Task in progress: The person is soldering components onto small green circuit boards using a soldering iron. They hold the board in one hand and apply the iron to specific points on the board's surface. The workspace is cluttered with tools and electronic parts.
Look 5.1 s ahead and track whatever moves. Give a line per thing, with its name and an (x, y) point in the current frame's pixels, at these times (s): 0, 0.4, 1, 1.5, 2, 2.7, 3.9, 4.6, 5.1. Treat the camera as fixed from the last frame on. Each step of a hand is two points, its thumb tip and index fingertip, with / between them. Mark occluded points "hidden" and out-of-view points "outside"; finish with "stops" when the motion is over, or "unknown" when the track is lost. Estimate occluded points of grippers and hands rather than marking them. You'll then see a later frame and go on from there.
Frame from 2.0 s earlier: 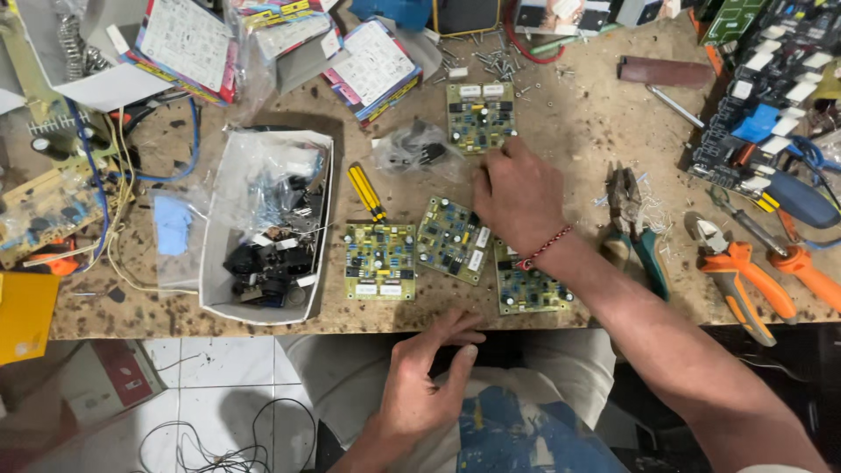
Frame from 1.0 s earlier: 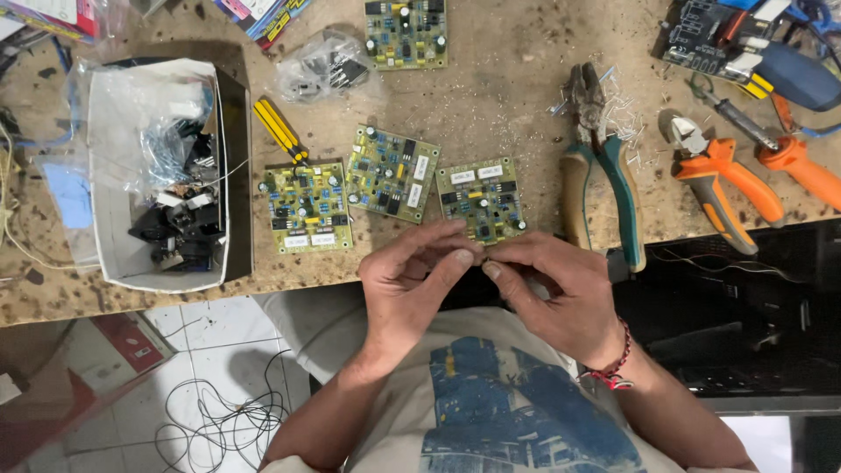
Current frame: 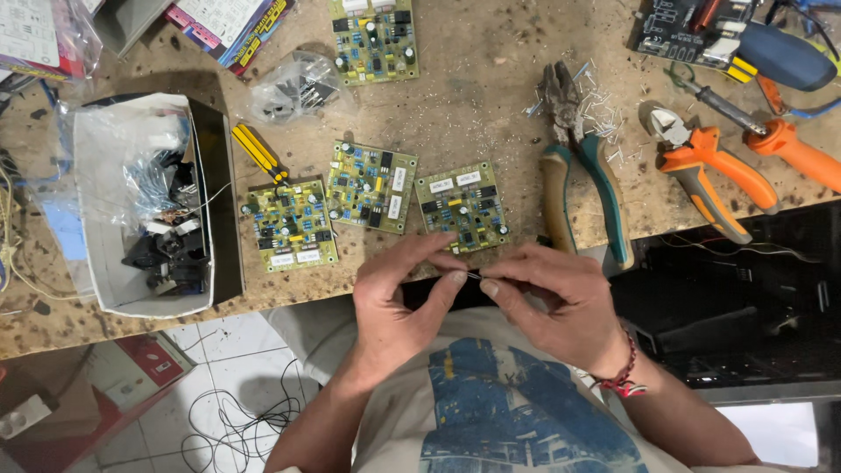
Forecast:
green circuit board with blue underside: (463, 209) (463, 209) (463, 209) (469, 208) (462, 225) (475, 256) (451, 260) stops
small black component with metal leads: (474, 276) (474, 279) (506, 266) (537, 253) (534, 247) (535, 251) (479, 288) (478, 288) (491, 279)
left hand: (464, 269)/(455, 230) (457, 282)/(434, 260) (433, 261)/(425, 235) (460, 257)/(459, 179) (473, 268)/(433, 193) (502, 313)/(420, 232) (457, 322)/(365, 256) (461, 321)/(372, 250) (470, 319)/(377, 252)
right hand: (488, 278)/(481, 271) (487, 288)/(484, 276) (519, 270)/(521, 262) (539, 261)/(560, 241) (547, 258)/(546, 242) (544, 264)/(549, 249) (492, 300)/(482, 294) (492, 297)/(482, 293) (493, 287)/(501, 270)

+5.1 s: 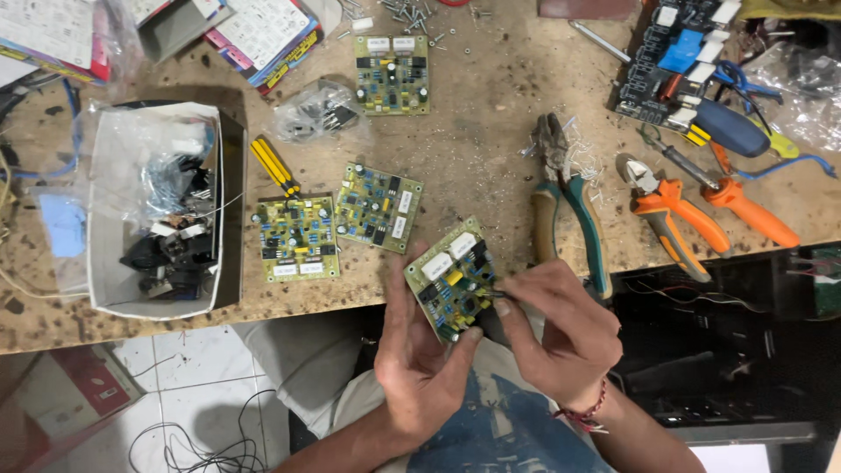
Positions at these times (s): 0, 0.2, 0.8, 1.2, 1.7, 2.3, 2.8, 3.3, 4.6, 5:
green circuit board with blue underside: (455, 280) (454, 280) (450, 281) (449, 279) (449, 281) (445, 273) (442, 272) (431, 272) (389, 316) (406, 274)
orange-handled soldering iron: (721, 192) (721, 192) (721, 192) (721, 192) (721, 192) (721, 192) (721, 192) (721, 192) (721, 192) (740, 195)
small black component with metal leads: (497, 293) (498, 288) (494, 285) (490, 281) (489, 290) (472, 295) (459, 308) hidden hidden hidden
left hand: (474, 331)/(391, 264) (472, 331)/(391, 262) (470, 329)/(389, 262) (468, 328)/(390, 262) (468, 327)/(391, 260) (455, 323)/(381, 260) (459, 320)/(378, 255) (450, 310)/(368, 254) (359, 335)/(391, 239) (362, 313)/(413, 219)
right hand: (498, 301)/(507, 284) (500, 292)/(513, 280) (494, 289)/(502, 283) (491, 281)/(501, 281) (490, 290)/(500, 290) (479, 312)/(477, 305) (471, 331)/(465, 319) (460, 334)/(455, 315) (623, 301)/(633, 281) (747, 210)/(753, 206)

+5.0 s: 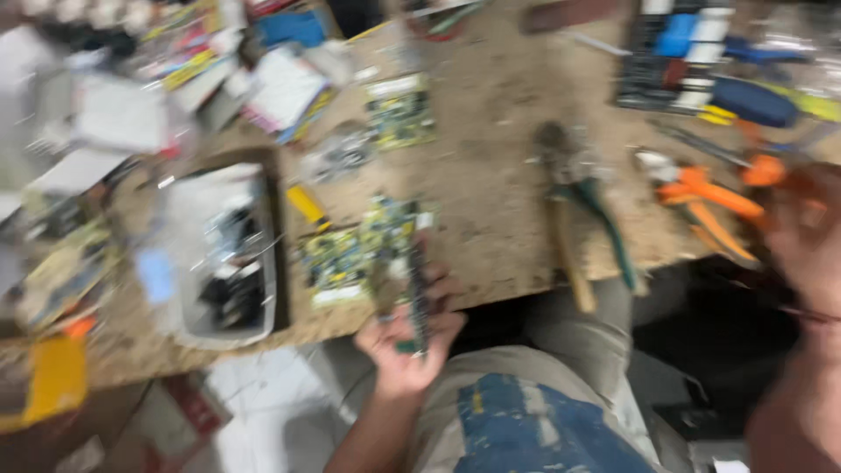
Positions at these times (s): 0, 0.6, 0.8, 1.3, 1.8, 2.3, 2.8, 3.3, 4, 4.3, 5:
green circuit board with blue underside: (414, 289) (382, 305) (377, 314) (367, 325) (392, 325) (409, 316) (402, 323) (401, 312) (351, 324) (345, 331) (347, 330)
orange-handled soldering iron: (761, 171) (690, 282) (556, 320) (515, 337) (513, 322) (517, 334) (517, 339) (520, 334) (494, 352) (486, 358) (483, 355)
left hand: (376, 327)/(418, 239) (345, 321)/(403, 237) (340, 330)/(400, 240) (337, 344)/(382, 246) (343, 347)/(390, 234) (382, 359)/(373, 250) (369, 374)/(365, 250) (367, 348)/(366, 252) (309, 346)/(358, 245) stops
right hand: (770, 186)/(777, 181) (700, 292)/(687, 262) (572, 336)/(569, 317) (536, 354)/(529, 330) (518, 336)/(509, 330) (523, 347)/(514, 329) (521, 349)/(512, 329) (527, 347)/(515, 325) (502, 362)/(503, 347) (503, 368)/(499, 342) (498, 365)/(498, 341)

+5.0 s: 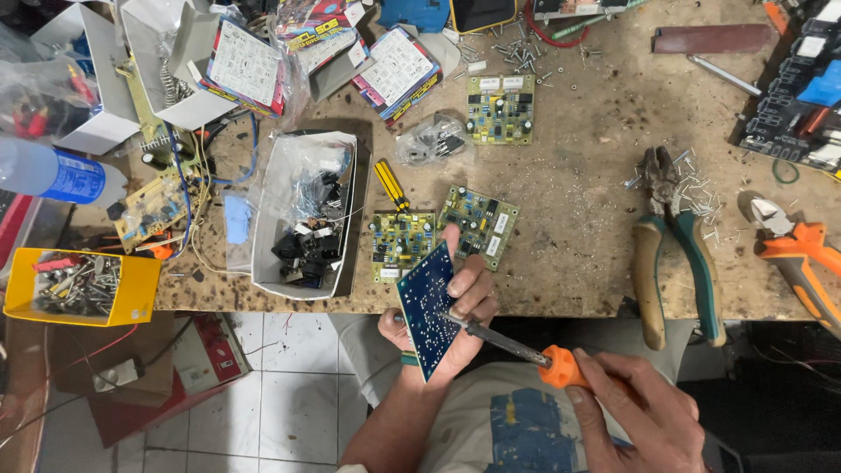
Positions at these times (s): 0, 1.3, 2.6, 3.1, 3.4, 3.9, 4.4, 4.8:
green circuit board with blue underside: (430, 309) (430, 309) (544, 293) (563, 289) (561, 289) (554, 285) (556, 288) (545, 293)
orange-handled soldering iron: (559, 367) (559, 366) (645, 338) (673, 322) (669, 319) (654, 312) (660, 304) (649, 296)
left hand: (397, 315)/(455, 231) (394, 315)/(449, 231) (535, 320)/(512, 232) (558, 292)/(543, 236) (552, 289)/(521, 228) (541, 287)/(545, 282) (533, 308)/(546, 283) (516, 308)/(543, 281)
right hand: (573, 380)/(577, 357) (571, 374)/(576, 361) (565, 354)/(584, 326) (586, 332)/(604, 308) (582, 330)/(595, 305) (568, 324)/(582, 305) (574, 317)/(576, 311) (564, 316)/(574, 313)

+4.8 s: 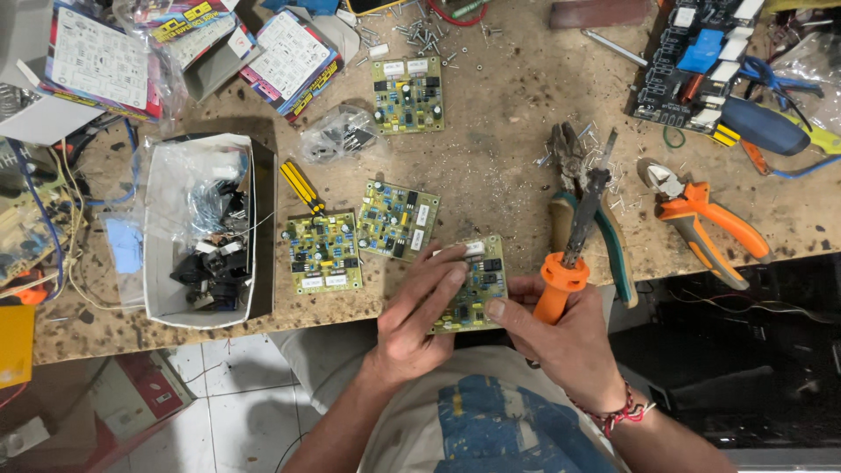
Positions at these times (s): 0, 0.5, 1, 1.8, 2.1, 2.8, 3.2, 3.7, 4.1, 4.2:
green circuit board with blue underside: (468, 284) (465, 282) (464, 288) (457, 292) (458, 291) (453, 300) (453, 298) (451, 298) (456, 294) (457, 292)
orange-handled soldering iron: (565, 272) (561, 270) (567, 275) (555, 261) (550, 260) (549, 284) (551, 280) (551, 280) (553, 269) (552, 266)
left hand: (439, 304)/(459, 275) (447, 330)/(456, 271) (455, 335)/(456, 281) (468, 335)/(449, 266) (464, 336)/(450, 267) (439, 289)/(445, 287) (436, 289)/(443, 285) (437, 288)/(442, 279) (465, 344)/(446, 276) (461, 327)/(445, 274)

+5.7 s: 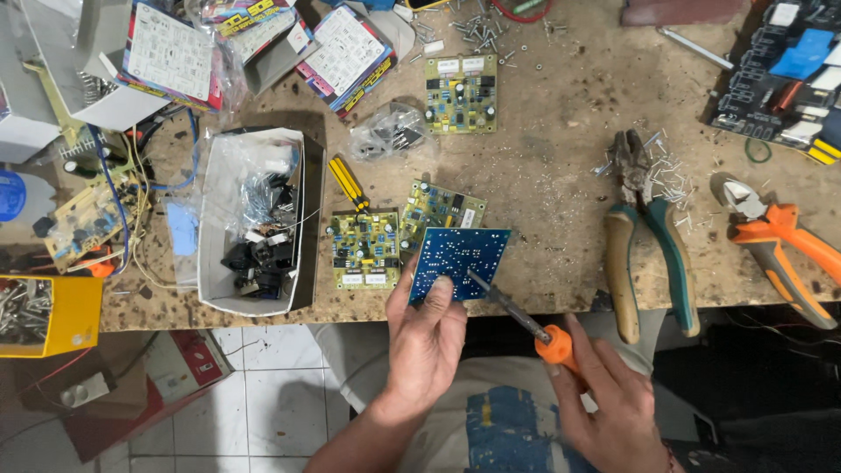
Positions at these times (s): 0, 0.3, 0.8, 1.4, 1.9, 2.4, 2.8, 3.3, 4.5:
right hand: (555, 366)/(568, 318) (559, 358)/(564, 316) (553, 357)/(558, 320) (553, 352)/(558, 321) (560, 356)/(564, 329) (556, 353)/(560, 330) (557, 353)/(558, 330) (560, 354)/(561, 335) (558, 350)/(564, 334)

